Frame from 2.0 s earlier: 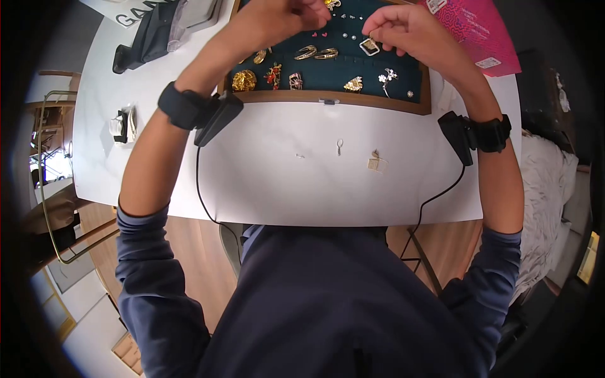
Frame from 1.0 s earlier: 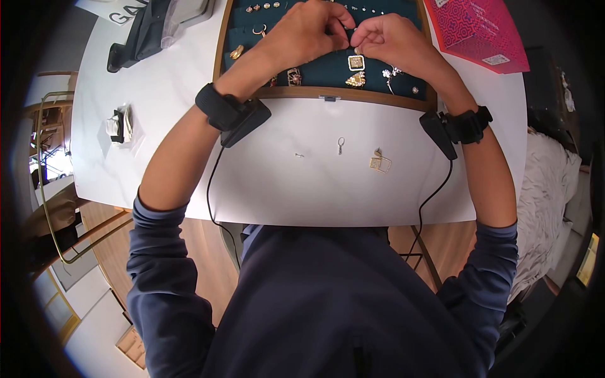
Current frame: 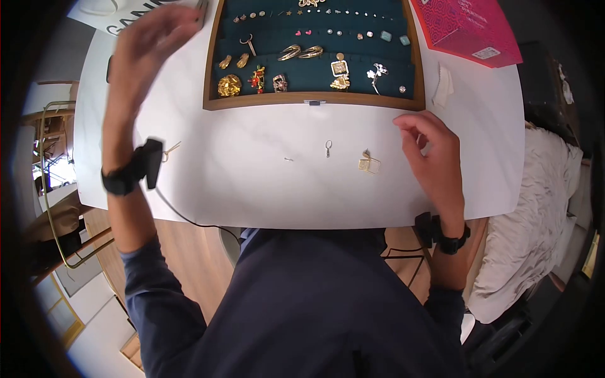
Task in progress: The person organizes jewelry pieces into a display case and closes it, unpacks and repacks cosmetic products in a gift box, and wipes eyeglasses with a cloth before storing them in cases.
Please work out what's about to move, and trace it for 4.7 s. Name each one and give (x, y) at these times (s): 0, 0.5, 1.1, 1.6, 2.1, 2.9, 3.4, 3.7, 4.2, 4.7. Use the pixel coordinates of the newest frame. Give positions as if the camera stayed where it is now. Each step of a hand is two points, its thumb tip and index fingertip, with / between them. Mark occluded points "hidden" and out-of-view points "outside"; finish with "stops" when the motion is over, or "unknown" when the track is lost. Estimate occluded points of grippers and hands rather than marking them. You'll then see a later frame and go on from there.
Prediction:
gold square drop earring: (369, 163) (369, 163) (369, 163) (369, 163) (368, 163) (370, 167) (368, 168) (366, 170) (368, 163) (347, 170)
gold hoop earring with two thin strands: (169, 152) (169, 152) (169, 152) (169, 152) (169, 151) (189, 145) (212, 154) (242, 159) (272, 153) (259, 165)
left hand: (189, 33)/(192, 21) (144, 162)/(142, 156) (294, 170)/(296, 160) (260, 147)/(260, 140) (151, 159)/(150, 148) (173, 156)/(175, 156) (193, 160)/(196, 156) (221, 162)/(223, 158) (280, 175)/(272, 169) (339, 177)/(342, 159)
right hand: (408, 130)/(401, 123) (408, 149)/(403, 144) (395, 154)/(392, 148) (394, 167)/(394, 153) (377, 174)/(383, 159) (378, 172)/(378, 162) (377, 172)/(377, 162) (376, 172)/(377, 166) (377, 163)/(373, 153) (351, 176)/(348, 165)

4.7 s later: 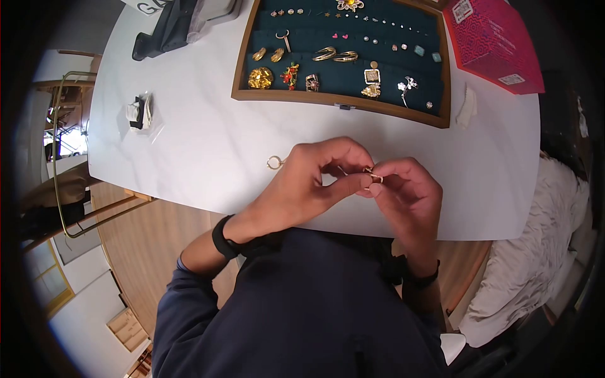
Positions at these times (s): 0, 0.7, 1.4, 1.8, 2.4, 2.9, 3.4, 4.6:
gold square drop earring: (372, 177) (404, 49) (396, 66) (407, 60) (411, 58) (403, 55) (404, 55) (371, 60)
left hand: (365, 183)/(370, 166) (385, 41)/(398, 42) (383, 49)/(392, 54) (394, 42)/(407, 42) (399, 44)/(408, 50) (377, 51)/(395, 50) (392, 45)/(406, 44) (357, 46)/(373, 40)
right hand: (376, 183)/(375, 172) (417, 49)/(407, 43) (403, 65)/(402, 60) (409, 64)/(403, 57) (417, 55)/(406, 50) (412, 54)/(403, 44) (415, 49)/(402, 45) (385, 55)/(373, 50)

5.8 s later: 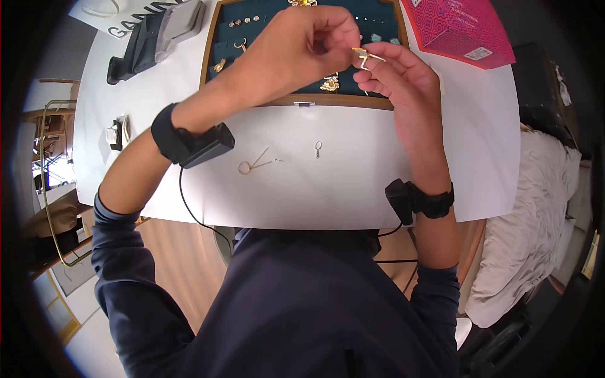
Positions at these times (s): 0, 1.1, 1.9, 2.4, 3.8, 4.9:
gold square drop earring: (365, 59) (335, 149) (349, 140) (345, 143) (353, 68) (349, 74)
left hand: (348, 59)/(351, 56) (330, 156)/(323, 147) (334, 123)/(343, 127) (337, 140)/(349, 134) (345, 51)/(349, 52) (352, 60)/(345, 54)
right hand: (370, 61)/(362, 50) (340, 158)/(333, 138) (353, 143)/(352, 133) (349, 149)/(347, 139) (359, 73)/(361, 67) (375, 103)/(368, 86)

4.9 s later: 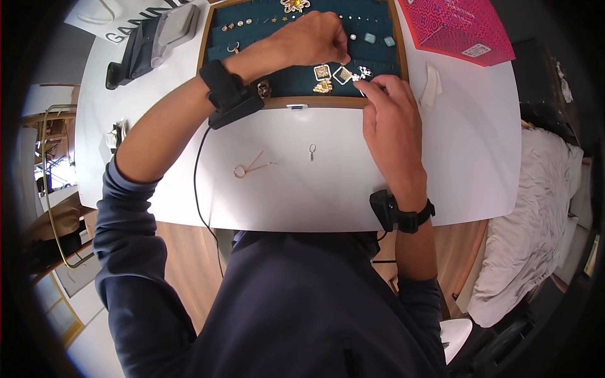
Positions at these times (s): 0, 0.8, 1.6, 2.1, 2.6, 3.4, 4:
left hand: (345, 60)/(338, 54) (343, 51)/(337, 48) (307, 69)/(327, 63) (303, 70)/(330, 63) (307, 78)/(327, 69) (334, 72)/(347, 69) (327, 66)/(347, 70)
right hand: (369, 104)/(361, 86) (375, 98)/(366, 81) (359, 111)/(352, 95) (357, 113)/(349, 97) (359, 114)/(349, 98) (366, 114)/(358, 103) (364, 113)/(358, 103)

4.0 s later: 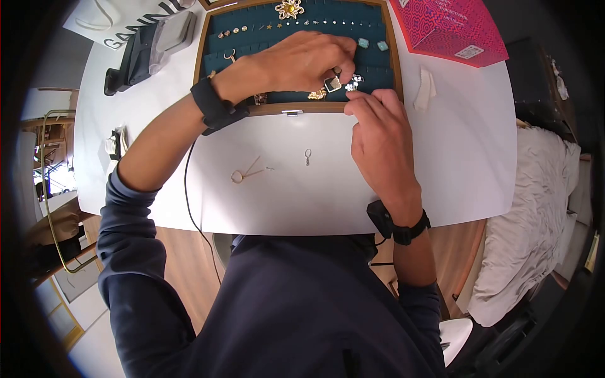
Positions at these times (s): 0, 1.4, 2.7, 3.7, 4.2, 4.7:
left hand: (322, 72)/(341, 75) (302, 63)/(319, 54) (300, 78)/(321, 71) (298, 77)/(326, 53) (305, 78)/(323, 71) (310, 71)/(325, 63)

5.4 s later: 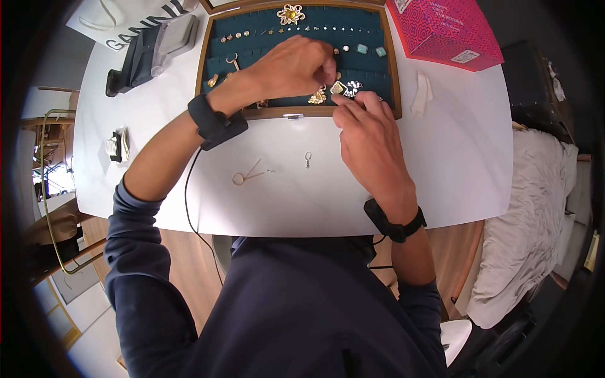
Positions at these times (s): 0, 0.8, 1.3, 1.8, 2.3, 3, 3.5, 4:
left hand: (318, 77)/(325, 77) (330, 82)/(324, 74) (331, 80)/(332, 69) (329, 75)/(332, 67) (328, 55)/(327, 50) (359, 84)/(361, 81) (358, 84)/(366, 82) (354, 80)/(369, 80)
right hand: (346, 124)/(343, 117) (344, 121)/(340, 111) (347, 125)/(344, 115) (348, 124)/(346, 112) (405, 168)/(399, 161) (412, 184)/(407, 179) stops

